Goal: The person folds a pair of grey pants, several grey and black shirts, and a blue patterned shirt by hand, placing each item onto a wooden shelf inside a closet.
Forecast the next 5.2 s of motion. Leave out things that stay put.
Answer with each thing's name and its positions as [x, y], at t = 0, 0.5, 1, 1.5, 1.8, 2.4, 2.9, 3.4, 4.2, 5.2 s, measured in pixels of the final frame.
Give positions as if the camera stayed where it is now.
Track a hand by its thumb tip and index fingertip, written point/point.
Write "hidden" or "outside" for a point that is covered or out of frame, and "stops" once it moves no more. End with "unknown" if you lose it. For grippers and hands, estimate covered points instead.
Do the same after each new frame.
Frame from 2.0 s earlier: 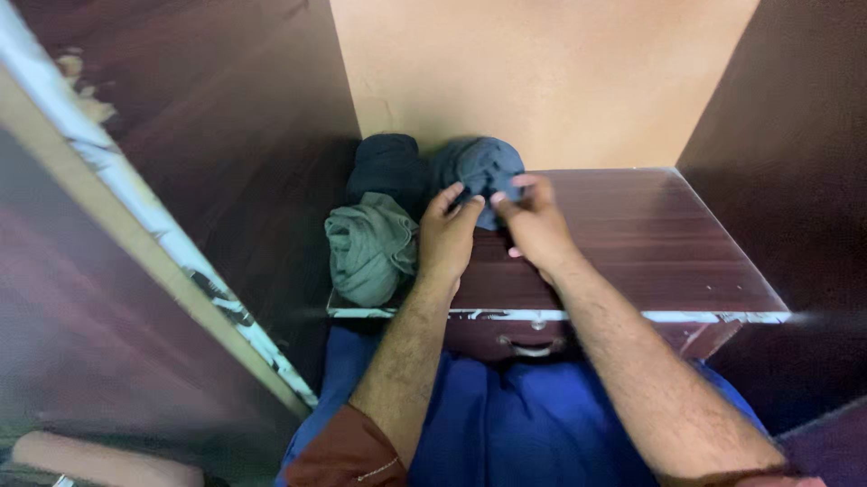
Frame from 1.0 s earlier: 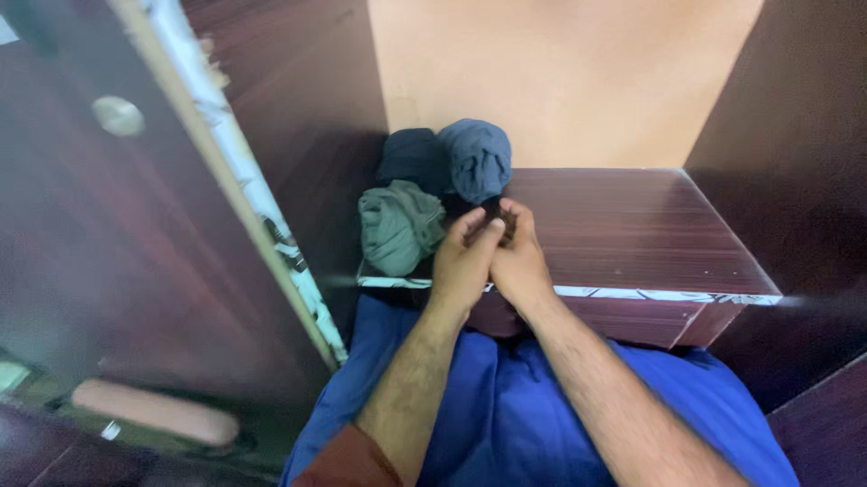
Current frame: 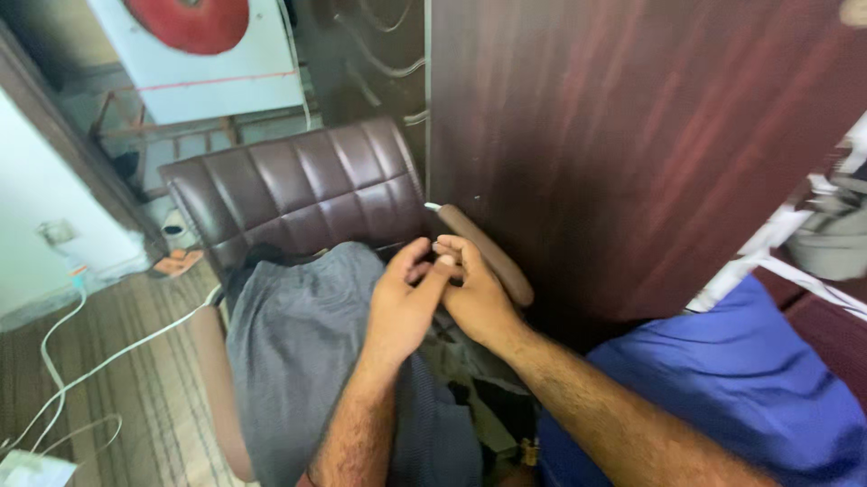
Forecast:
grey pants: [318, 354] [318, 354] [341, 357] [364, 349] [361, 352] [380, 357] outside outside outside outside
left hand: [447, 263]/[432, 241] [293, 292]/[244, 279] [353, 305]/[354, 289] [309, 273]/[287, 267] [302, 281]/[283, 273] [482, 331]/[479, 305] outside outside outside outside
right hand: [435, 280]/[445, 238] [386, 303]/[391, 268] [412, 296]/[403, 286] [426, 303]/[409, 288] [406, 334]/[413, 313] [462, 279]/[456, 292] outside outside outside outside

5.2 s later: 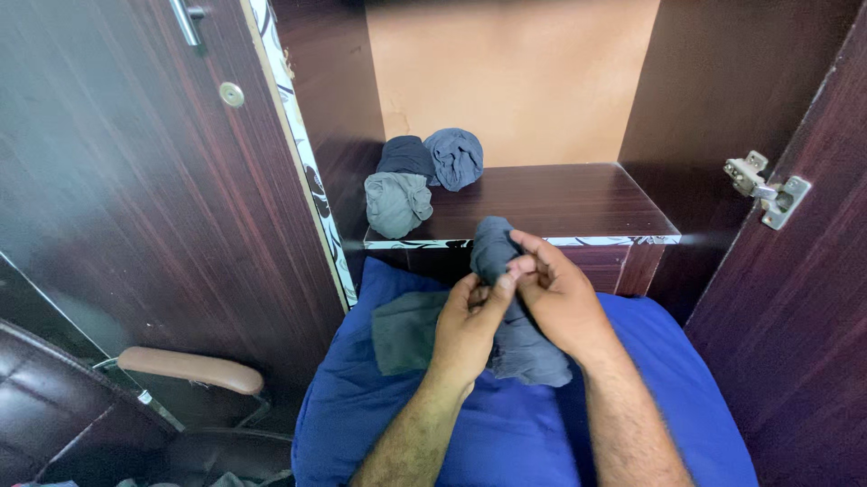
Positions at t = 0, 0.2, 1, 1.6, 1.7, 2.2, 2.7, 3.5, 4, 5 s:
grey pants: [512, 318] [502, 309] [516, 302] [487, 300] [489, 307] [490, 288] [504, 274] [454, 195] [459, 201] [459, 201]
left hand: [505, 285]/[495, 273] [494, 288]/[490, 271] [492, 285]/[491, 275] [468, 271]/[472, 261] [467, 270]/[471, 263] [494, 284]/[478, 270] [483, 261]/[489, 262] [474, 220]/[439, 199] [464, 233]/[428, 213] [408, 270]/[403, 253]
right hand: [516, 277]/[511, 237] [527, 269]/[517, 240] [513, 288]/[531, 241] [513, 275]/[495, 262] [512, 278]/[495, 265] [511, 277]/[509, 248] [517, 266]/[517, 249] [469, 190]/[471, 174] [491, 181]/[484, 170] [419, 260]/[403, 250]

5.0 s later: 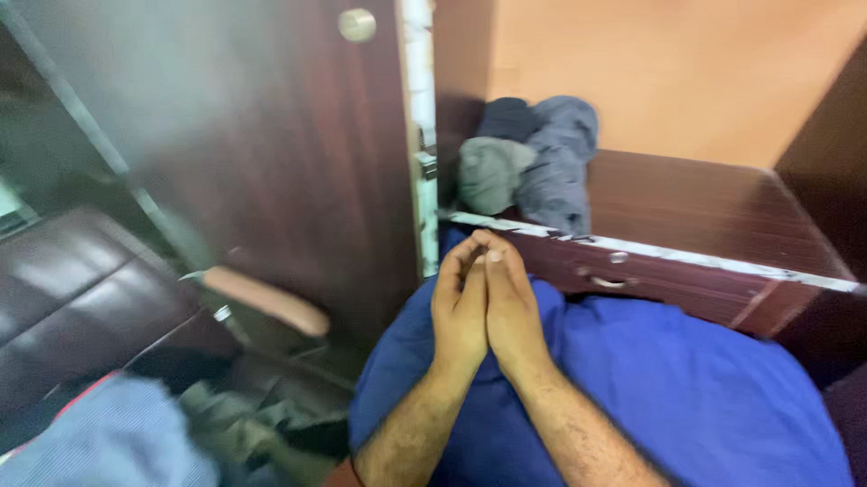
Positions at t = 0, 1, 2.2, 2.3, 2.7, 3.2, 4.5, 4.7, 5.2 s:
blue checked garment with red trim: [115, 440] [115, 440] [75, 425] [158, 366] [493, 350] [528, 359] [544, 388] [544, 392] [559, 390]
left hand: [480, 261]/[477, 238] outside [273, 381]/[252, 336] [323, 361]/[307, 312] [506, 291]/[492, 257] [676, 404]/[671, 352] [545, 316]/[565, 305] [550, 325]/[561, 317] [563, 323]/[568, 314]
right hand: [497, 254]/[478, 236] [159, 477]/[160, 444] [288, 284]/[289, 271] [351, 250]/[350, 237] [586, 293]/[564, 250] [669, 318]/[653, 310] [610, 327]/[579, 324] [592, 340]/[578, 316] [590, 335]/[598, 291]

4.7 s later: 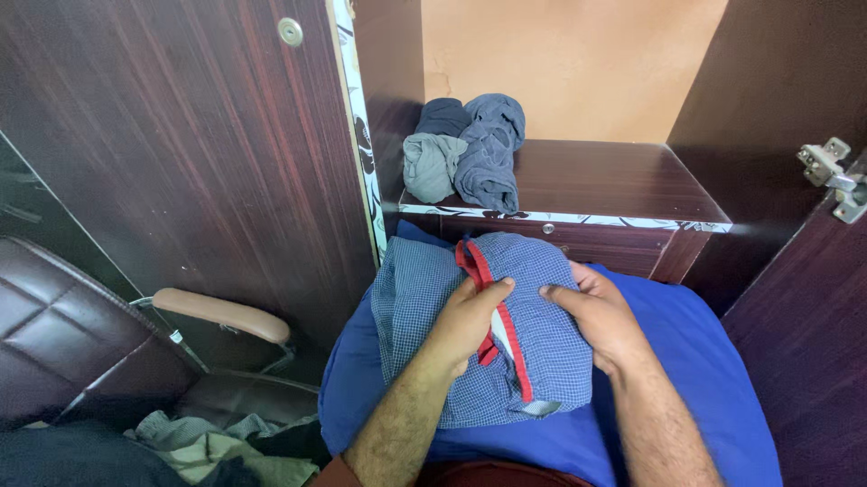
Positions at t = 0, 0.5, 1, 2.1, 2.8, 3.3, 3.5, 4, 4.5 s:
blue checked garment with red trim: [508, 329] [520, 322] [508, 303] [499, 298] [539, 301] [518, 313] [523, 316] [593, 254] [597, 146]
left hand: [507, 281]/[515, 276] [517, 277]/[521, 273] [491, 269]/[496, 258] [469, 264]/[477, 245] [501, 267]/[492, 254] [494, 270]/[501, 258] [498, 272]/[499, 262] [539, 259]/[532, 232] [599, 178]/[565, 156]
right hand: [543, 289]/[530, 272] [540, 282]/[542, 245] [551, 270]/[535, 265] [555, 266]/[545, 250] [553, 275]/[557, 244] [542, 272]/[527, 255] [540, 276]/[524, 264] [627, 233]/[605, 215] [613, 153]/[600, 149]

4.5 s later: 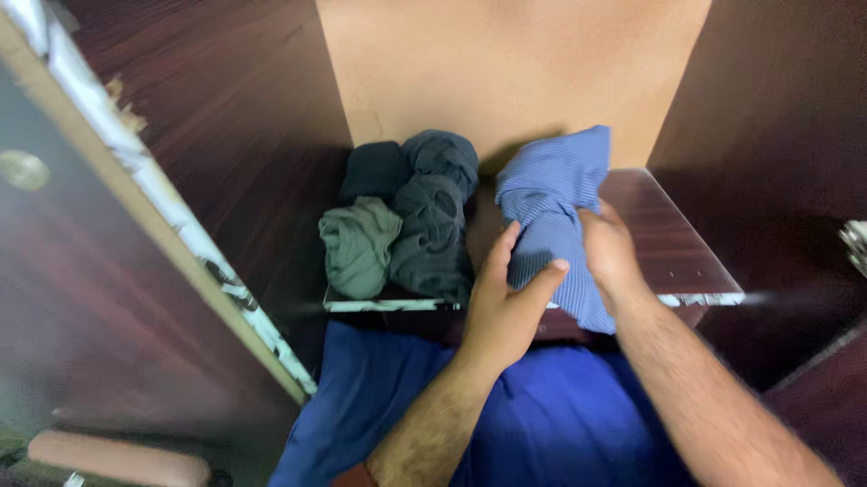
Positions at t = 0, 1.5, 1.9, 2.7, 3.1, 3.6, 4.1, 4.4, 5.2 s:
blue checked garment with red trim: [555, 216] [516, 205] stops
left hand: [559, 267]/[518, 226] [546, 329]/[522, 293] [495, 424]/[460, 360] outside outside outside outside outside outside
right hand: [580, 208]/[564, 199] [586, 294]/[574, 274] [483, 404]/[464, 365] outside outside outside outside outside outside/[170, 471]

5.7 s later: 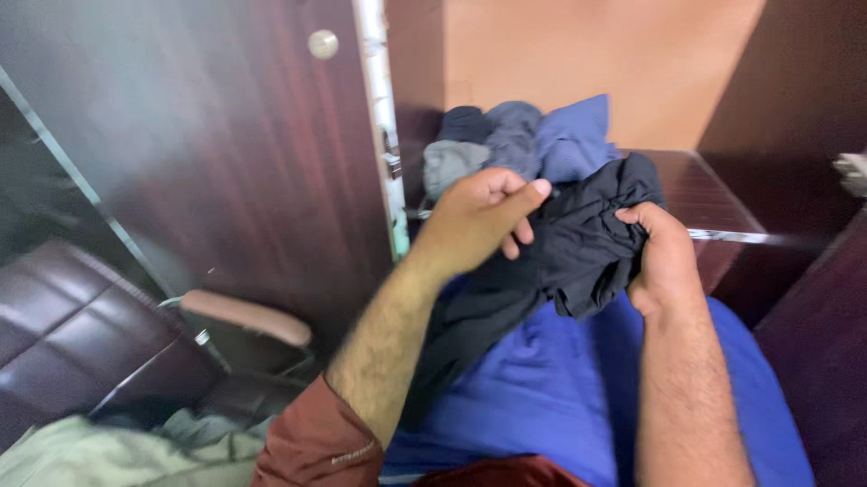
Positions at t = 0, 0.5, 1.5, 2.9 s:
black shirt: [555, 257] [602, 274] [571, 276] [558, 292]
left hand: [544, 193]/[535, 213] [608, 283]/[591, 288] [557, 280]/[537, 256] [532, 266]/[517, 256]
right hand: [619, 214]/[599, 202] [626, 236]/[606, 228] [591, 255]/[591, 237] [571, 256]/[581, 232]

